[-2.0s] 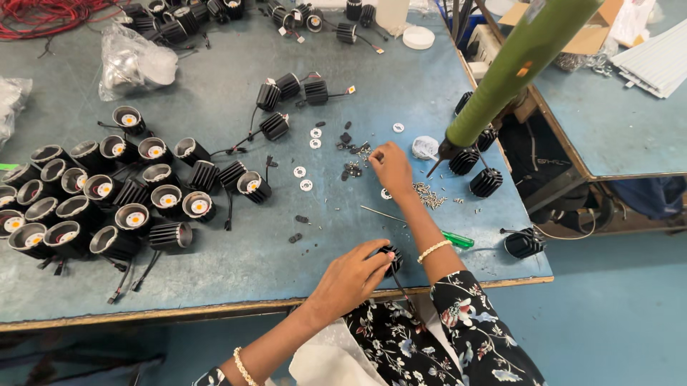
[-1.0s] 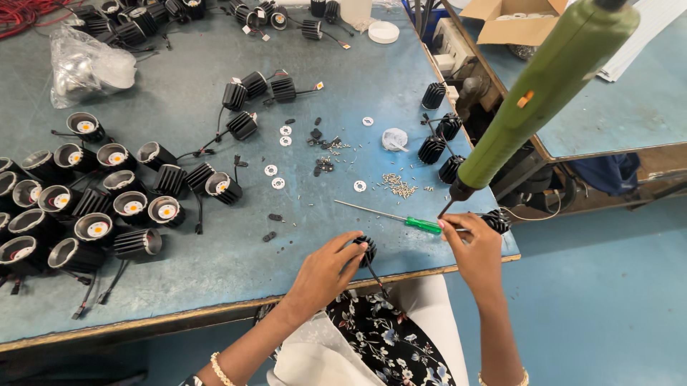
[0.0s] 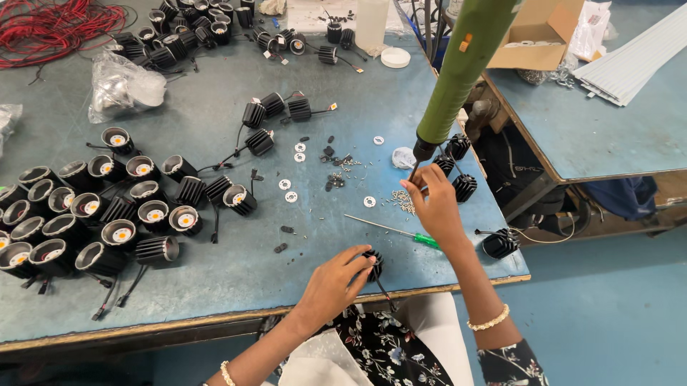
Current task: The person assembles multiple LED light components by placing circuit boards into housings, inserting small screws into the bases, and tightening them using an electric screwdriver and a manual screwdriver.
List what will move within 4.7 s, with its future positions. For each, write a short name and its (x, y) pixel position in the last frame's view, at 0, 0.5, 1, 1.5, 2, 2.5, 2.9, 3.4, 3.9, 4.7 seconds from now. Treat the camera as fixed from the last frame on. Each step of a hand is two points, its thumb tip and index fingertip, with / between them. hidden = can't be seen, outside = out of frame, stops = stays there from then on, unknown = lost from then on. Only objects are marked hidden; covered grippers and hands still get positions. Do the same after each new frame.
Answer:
olive green electric screwdriver: (464, 56) (505, 90) (529, 110) (503, 141) (461, 172) (446, 177) (411, 173) (403, 164) (408, 162) (417, 161)
small metal screw: (406, 182) (416, 209) (432, 230) (407, 247) (365, 258) (362, 260) hidden hidden hidden hidden
left hand: (369, 270)/(370, 260) (369, 269)/(372, 259) (370, 268)/(372, 259) (368, 267)/(369, 257) (368, 267)/(370, 258) (370, 267)/(373, 257) (367, 271)/(372, 260) (369, 278)/(369, 263) (371, 277)/(368, 258) (370, 275)/(368, 244)
right hand: (402, 182)/(412, 183) (416, 211)/(424, 207) (441, 234)/(435, 212) (507, 153)/(470, 145) (459, 193)/(428, 180) (441, 198)/(415, 182) (400, 195)/(387, 186) (388, 177)/(381, 191) (396, 180)/(384, 185) (410, 171)/(392, 178)

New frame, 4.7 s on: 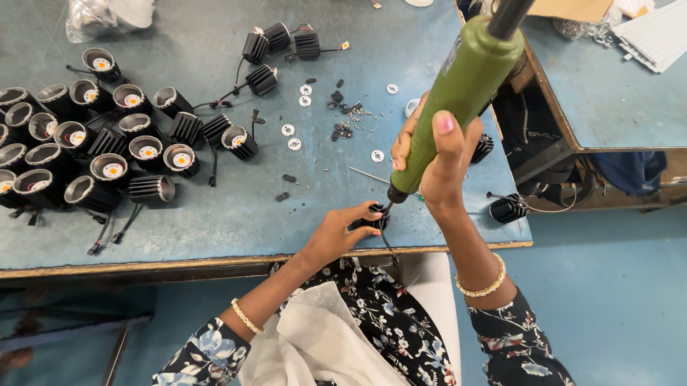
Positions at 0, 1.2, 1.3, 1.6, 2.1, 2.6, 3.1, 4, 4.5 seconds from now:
olive green electric screwdriver: (449, 107) (442, 110) (444, 109) (440, 112) (438, 114) (441, 111) (442, 112) (431, 107) (426, 104)
right hand: (444, 114)/(418, 125) (440, 121)/(417, 135) (440, 119)/(418, 135) (437, 127)/(416, 140) (440, 126)/(417, 140) (443, 122)/(420, 135) (440, 124)/(417, 139) (435, 117)/(412, 134) (434, 114)/(412, 125)

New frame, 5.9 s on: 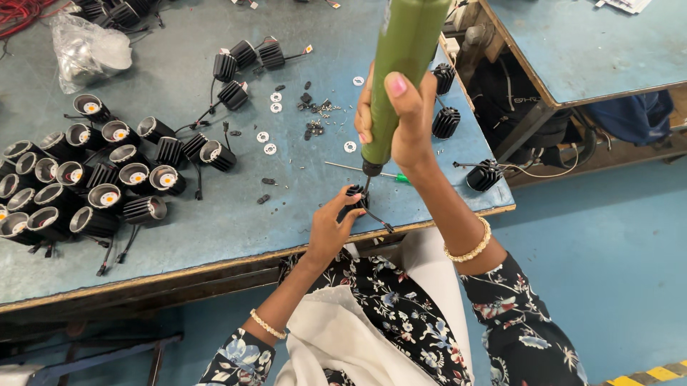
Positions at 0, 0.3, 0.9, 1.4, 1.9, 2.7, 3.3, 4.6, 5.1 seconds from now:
olive green electric screwdriver: (397, 73) (422, 74) (452, 74) (452, 23) stops
green-handled manual screwdriver: (395, 177) (395, 177) (395, 177) (402, 177) (441, 153) (423, 163) (390, 156) (355, 138) (349, 136)
left hand: (359, 210)/(357, 195) (363, 215)/(351, 184) (365, 218)/(353, 186) (364, 217)/(358, 202) (366, 216)/(359, 206) stops
right hand: (397, 80)/(374, 101) (424, 81)/(392, 92) (464, 104)/(441, 77) (419, 189)/(418, 175) (482, 144)/(489, 141) (466, 148)/(471, 146) (420, 147)/(422, 143) (401, 79)/(407, 120) (379, 80)/(389, 83)

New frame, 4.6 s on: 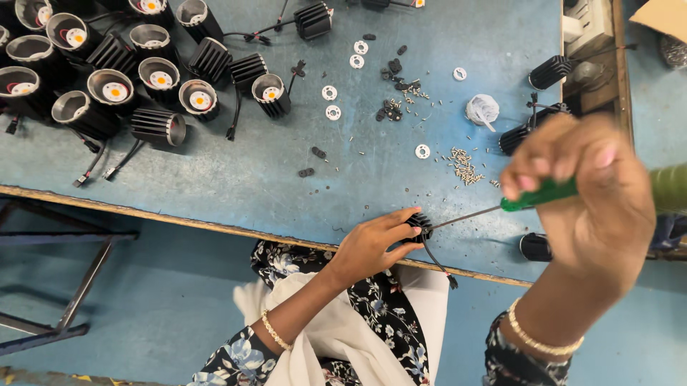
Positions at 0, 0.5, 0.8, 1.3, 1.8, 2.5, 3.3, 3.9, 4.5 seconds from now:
black finned LED housing with wire: (415, 227) (414, 228) (414, 228) (415, 230) (417, 230) (413, 238) (409, 244) (417, 238) (416, 232)
green-handled manual screwdriver: (510, 204) (512, 202) (516, 218) (521, 212) (527, 212) (590, 262) (461, 206) (467, 204) (467, 204)
left hand: (418, 249)/(412, 232) (416, 248)/(410, 233) (416, 247)/(408, 232) (417, 247)/(409, 233) (417, 247)/(409, 233) (414, 255)/(424, 217) (410, 265)/(414, 233) (413, 266)/(412, 239) (412, 265)/(414, 240)
right hand: (639, 170)/(581, 208) (623, 164)/(602, 155) (672, 196)/(619, 163) (594, 203)/(594, 196) (592, 231)/(591, 199) (656, 307)/outside (466, 223)/(472, 223) (428, 247)/(426, 236) (423, 251)/(437, 227)

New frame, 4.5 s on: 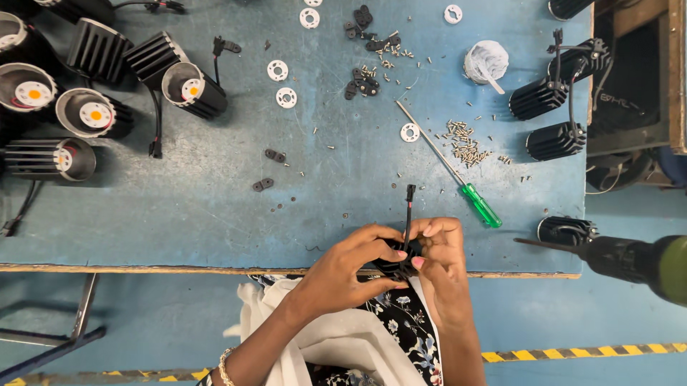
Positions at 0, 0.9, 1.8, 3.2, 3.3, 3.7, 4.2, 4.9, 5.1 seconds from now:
black finned LED housing with wire: (398, 257) (395, 256) (403, 267) (396, 274) (395, 275) (403, 275) stops
olive green electric screwdriver: (655, 266) (655, 266) (655, 266) (655, 266) (655, 266) (655, 266) outside outside outside
small metal screw: hidden hidden hidden (358, 270) (380, 321) outside (421, 319) (425, 300) (425, 300)
left hand: (399, 289)/(400, 257) (396, 282)/(404, 253) (407, 291)/(409, 260) (349, 269)/(340, 254) (366, 316)/(350, 290) outside (414, 311)/(396, 253) (421, 296)/(410, 249) (423, 296)/(413, 248)
right hand: (413, 264)/(429, 233) (396, 280)/(422, 238) (420, 265)/(433, 237) (415, 265)/(426, 245) (415, 266)/(426, 244) (525, 291)/(566, 281) outside unknown

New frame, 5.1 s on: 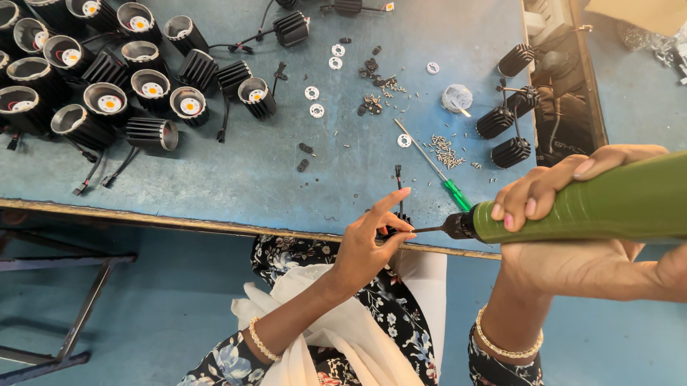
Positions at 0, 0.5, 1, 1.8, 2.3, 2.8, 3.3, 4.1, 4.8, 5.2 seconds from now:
olive green electric screwdriver: (590, 206) (583, 187) (575, 172) (546, 160) (544, 172) (549, 171) (552, 164) (557, 160) (540, 180) (539, 174)
left hand: (412, 236)/(403, 190) (393, 227)/(416, 190) (393, 241)/(406, 196) (401, 248)/(403, 222) (400, 249)/(401, 223) (401, 248)/(401, 222) (402, 248)/(401, 222) (401, 248)/(404, 217) (404, 244)/(402, 219) (405, 244)/(402, 219)
right hand: outside/(572, 199) (668, 244)/(567, 176) (627, 218)/(534, 171) (566, 202)/(501, 157) (577, 206)/(506, 165) (590, 211)/(510, 172) (600, 206)/(511, 167) (597, 205)/(516, 166) (603, 219)/(510, 169) (605, 207)/(510, 166)

